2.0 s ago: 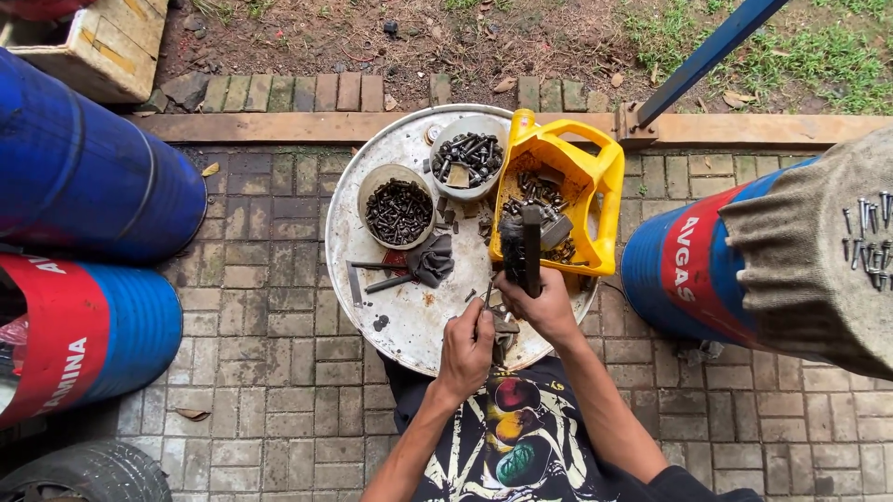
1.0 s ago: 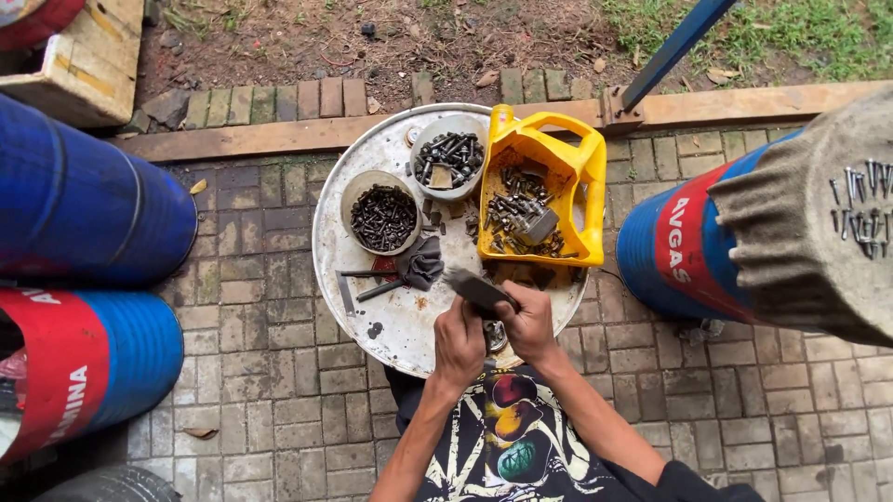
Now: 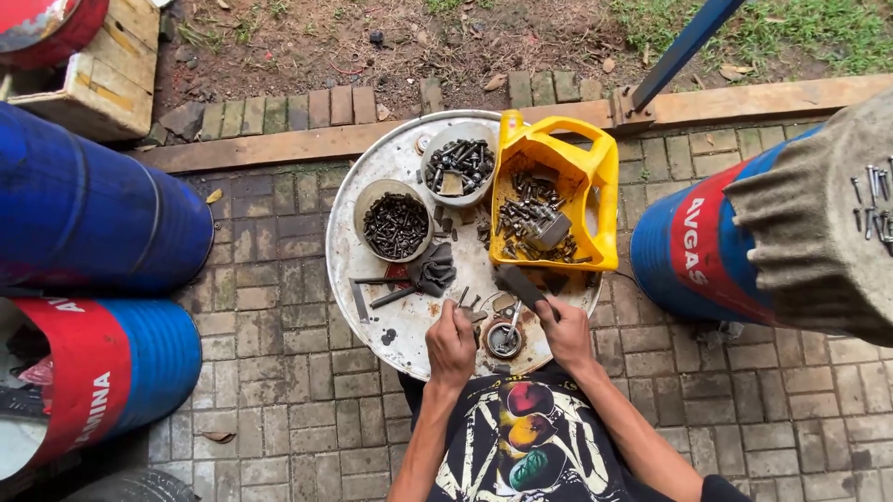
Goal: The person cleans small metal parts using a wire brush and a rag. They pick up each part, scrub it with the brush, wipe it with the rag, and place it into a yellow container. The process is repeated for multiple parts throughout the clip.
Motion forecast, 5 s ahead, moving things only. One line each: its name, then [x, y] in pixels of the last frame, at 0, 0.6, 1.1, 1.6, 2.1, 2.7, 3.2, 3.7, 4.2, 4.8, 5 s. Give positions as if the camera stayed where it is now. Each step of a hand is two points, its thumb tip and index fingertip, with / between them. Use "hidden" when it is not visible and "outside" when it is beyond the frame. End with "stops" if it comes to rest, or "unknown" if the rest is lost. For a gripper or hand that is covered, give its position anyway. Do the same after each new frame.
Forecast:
wire brush: [525, 289] [507, 313] [499, 301] [475, 286] [502, 282] [513, 285] [533, 282] [514, 273] [503, 285] [522, 283] [482, 300]
dirty brown rag: [476, 318] [485, 331] [473, 319] [478, 316] [483, 314] [490, 313] [480, 337] [481, 360] [491, 363] [475, 348] [487, 343]
small metal bolt: [462, 297] [474, 314] [462, 302] [468, 298] [475, 294] [482, 295] [472, 304] [477, 308] [478, 313] [460, 307] [471, 315]
left hand: [455, 312]/[470, 323] [469, 327]/[483, 335] [452, 314]/[470, 320] [475, 306]/[491, 318] [461, 307]/[480, 318] [472, 307]/[485, 316] [450, 316]/[472, 332] [459, 314]/[472, 340] [473, 330]/[501, 354] [460, 325]/[482, 353] [471, 323]/[490, 352]
right hand: [536, 300]/[544, 330] [519, 321]/[534, 338] [505, 311]/[516, 328] [487, 302]/[500, 318] [508, 298]/[511, 319] [519, 302]/[521, 326] [543, 299]/[544, 328] [479, 304]/[498, 312] [478, 320]/[506, 319] [543, 288]/[548, 318] [503, 308]/[508, 324]

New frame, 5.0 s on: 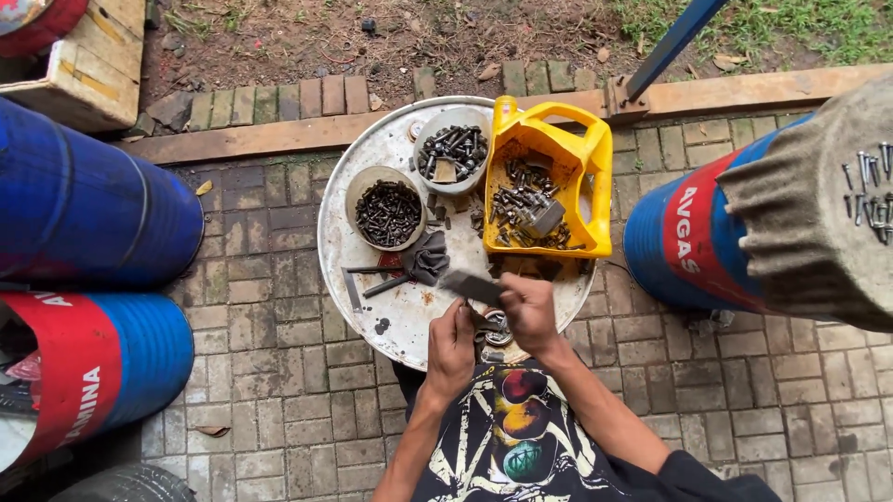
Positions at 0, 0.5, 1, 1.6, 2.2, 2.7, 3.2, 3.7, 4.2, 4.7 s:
wire brush: [476, 287] [510, 275] [517, 283] [466, 285] [483, 290] stops
dirty brown rag: [481, 329] [474, 331] [461, 341] [453, 370] [472, 389] [474, 362] [480, 359] [494, 387] [492, 416] [479, 382]
small metal bolt: [465, 301] [461, 290] [453, 296] [446, 316] [483, 339] hidden hidden hidden hidden hidden
left hand: [465, 309]/[484, 339] [454, 309]/[469, 336] [447, 312]/[460, 340] [454, 335]/[452, 359] [490, 350]/[478, 380] [463, 334]/[483, 359] [485, 348]/[488, 343] [496, 365]/[491, 376] [497, 359]/[490, 391] [491, 362]/[493, 373]
right hand: [497, 295]/[502, 311] [524, 284]/[524, 310] [537, 290]/[539, 323] [501, 307]/[501, 289] [490, 334]/[483, 337] [488, 340]/[490, 333] [495, 335]/[491, 314] [496, 341]/[506, 355] [509, 368]/[511, 367] [501, 346]/[511, 360]

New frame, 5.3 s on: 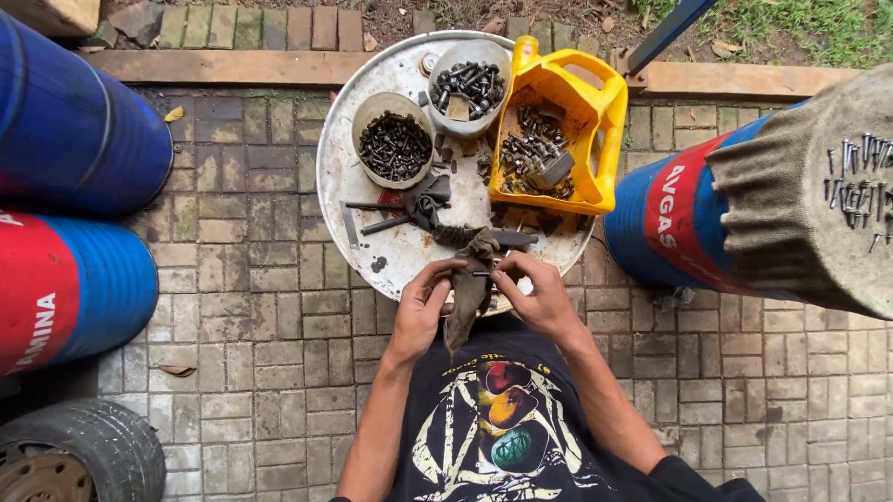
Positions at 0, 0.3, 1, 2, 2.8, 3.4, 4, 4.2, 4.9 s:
dirty brown rag: [472, 286] [452, 289] [452, 314] [415, 248] [412, 238] stops
small metal bolt: hidden hidden hidden [481, 238] [425, 232] [357, 271] [394, 237] [422, 240] [416, 250]
thick dark sanding stick: [384, 224] [384, 224] [384, 224] [384, 224] [384, 224] [377, 225] [416, 240] [444, 240] [441, 253]
left hand: [448, 279]/[464, 260] [450, 291]/[453, 287] [451, 278]/[455, 294] [418, 277]/[406, 269] [421, 252]/[428, 267] [369, 271]/[371, 269] [393, 241]/[397, 241] [417, 247]/[420, 245] [423, 255]/[422, 272]
right hand: [492, 269]/[494, 277] [461, 288]/[465, 295] [454, 278]/[466, 290] [485, 243]/[484, 235] [432, 234]/[427, 218] [380, 235]/[378, 222] [404, 247]/[402, 231] [428, 237]/[425, 237] [424, 252]/[431, 243]

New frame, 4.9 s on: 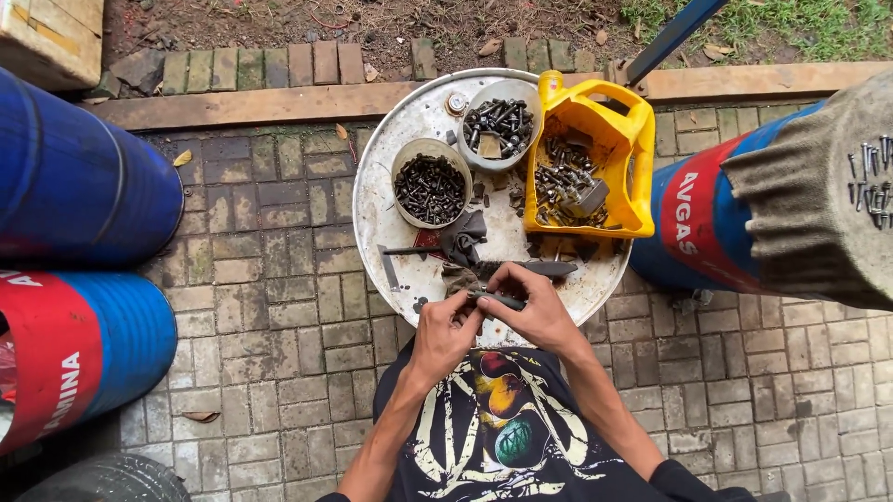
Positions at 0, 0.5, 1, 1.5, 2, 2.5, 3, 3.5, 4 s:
small metal bolt: [474, 298] [487, 296] [495, 301] [486, 296] [487, 307] [489, 308] [479, 316] [483, 308] [491, 304]
thick dark sanding stick: [501, 300] [509, 294] [516, 285] [521, 288] [511, 304] [515, 310] [494, 312] [506, 307] [509, 302]
left hand: [482, 304]/[482, 321] [487, 310]/[485, 320] [496, 307]/[497, 328] [481, 302]/[487, 318] [483, 307]/[492, 327] [480, 308]/[488, 327] [474, 318]/[486, 333] [477, 305]/[487, 324] [494, 311]/[498, 331]
right hand: [483, 301]/[488, 290] [492, 300]/[489, 289] [494, 287]/[488, 292] [515, 289]/[504, 293] [504, 305]/[505, 309] [498, 314]/[500, 299] [488, 314]/[487, 307] [486, 300]/[484, 295] [496, 298]/[494, 294]

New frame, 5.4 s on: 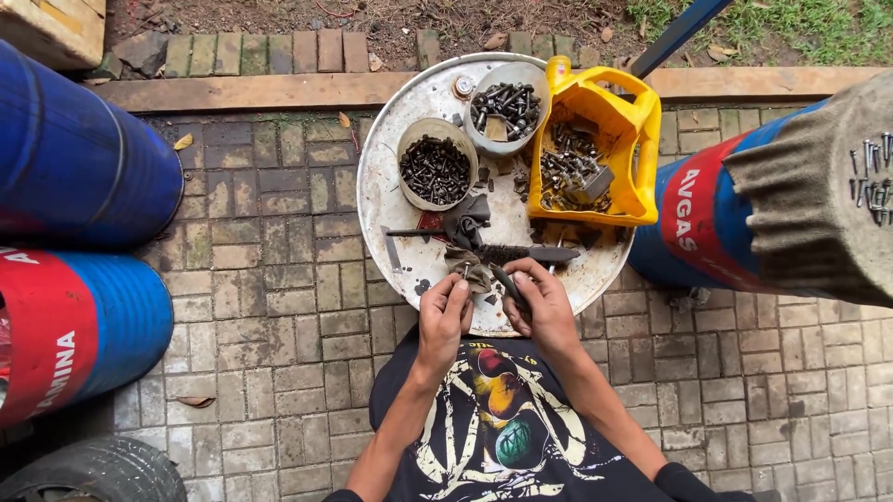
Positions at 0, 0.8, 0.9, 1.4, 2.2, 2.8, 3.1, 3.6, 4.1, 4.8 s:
small metal bolt: [465, 272] [469, 297] [470, 298] [473, 300] [483, 308] [493, 307] [499, 307] [505, 311] [488, 316] [496, 326]
thick dark sanding stick: [509, 287] [480, 293] [479, 296] [501, 303] [506, 308] [502, 302] [501, 299] [508, 304] [510, 315] [518, 310]
left hand: [466, 274]/[470, 303] [470, 301]/[477, 322] [471, 304]/[483, 321] [470, 309]/[484, 325] [487, 314]/[490, 342] [495, 312]/[499, 338] [503, 317]/[506, 343] [508, 319]/[507, 345] [490, 325]/[489, 350] [492, 337]/[494, 367]
right hand: [519, 275]/[504, 270] [485, 298]/[482, 289] [482, 303]/[480, 290] [499, 303]/[499, 295] [505, 307]/[515, 302] [504, 304]/[516, 300] [505, 302]/[517, 299] [514, 307]/[528, 304] [516, 317]/[529, 312] [535, 312]/[521, 302]

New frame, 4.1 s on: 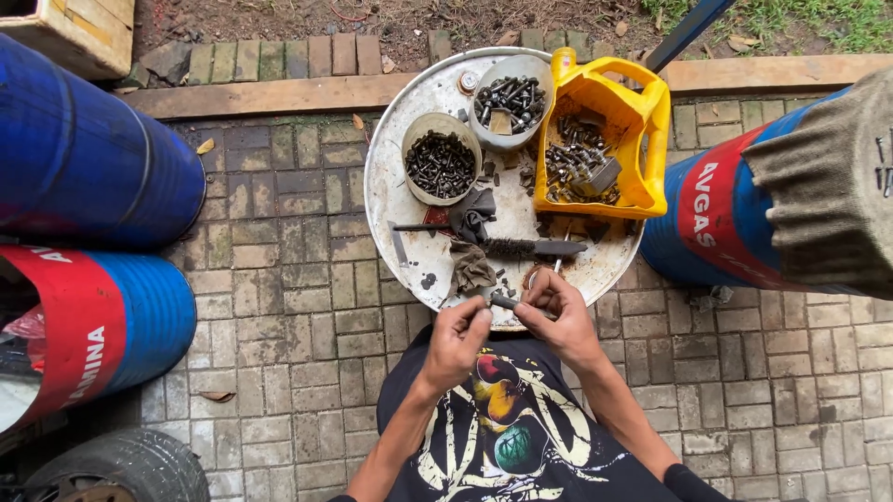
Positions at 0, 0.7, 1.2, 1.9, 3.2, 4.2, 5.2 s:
small metal bolt: [488, 304] [495, 314] [487, 316] [476, 320] [385, 283] [453, 263] [541, 277]
thick dark sanding stick: [511, 304] [519, 299] [500, 316] [504, 325] [438, 258] hidden hidden
thin dark file: [420, 227] [420, 227] [420, 227] [420, 227] [420, 227] [467, 261] [537, 263]
crumpled gray abrasive cloth: [473, 213] [473, 213] [473, 213] [473, 213] [473, 213] [459, 300] [449, 280]
left hand: [490, 313]/[489, 338] [492, 325]/[493, 354] [500, 331]/[498, 358] [483, 333]/[485, 356] [383, 292]/[402, 305] [451, 266]/[463, 270] [539, 283]/[548, 280]
right hand: [517, 306]/[531, 302] [536, 301]/[522, 291] [502, 325]/[487, 309] [505, 327]/[488, 313] [445, 262]/[445, 251] [460, 271]/[463, 261] [546, 273]/[532, 282]

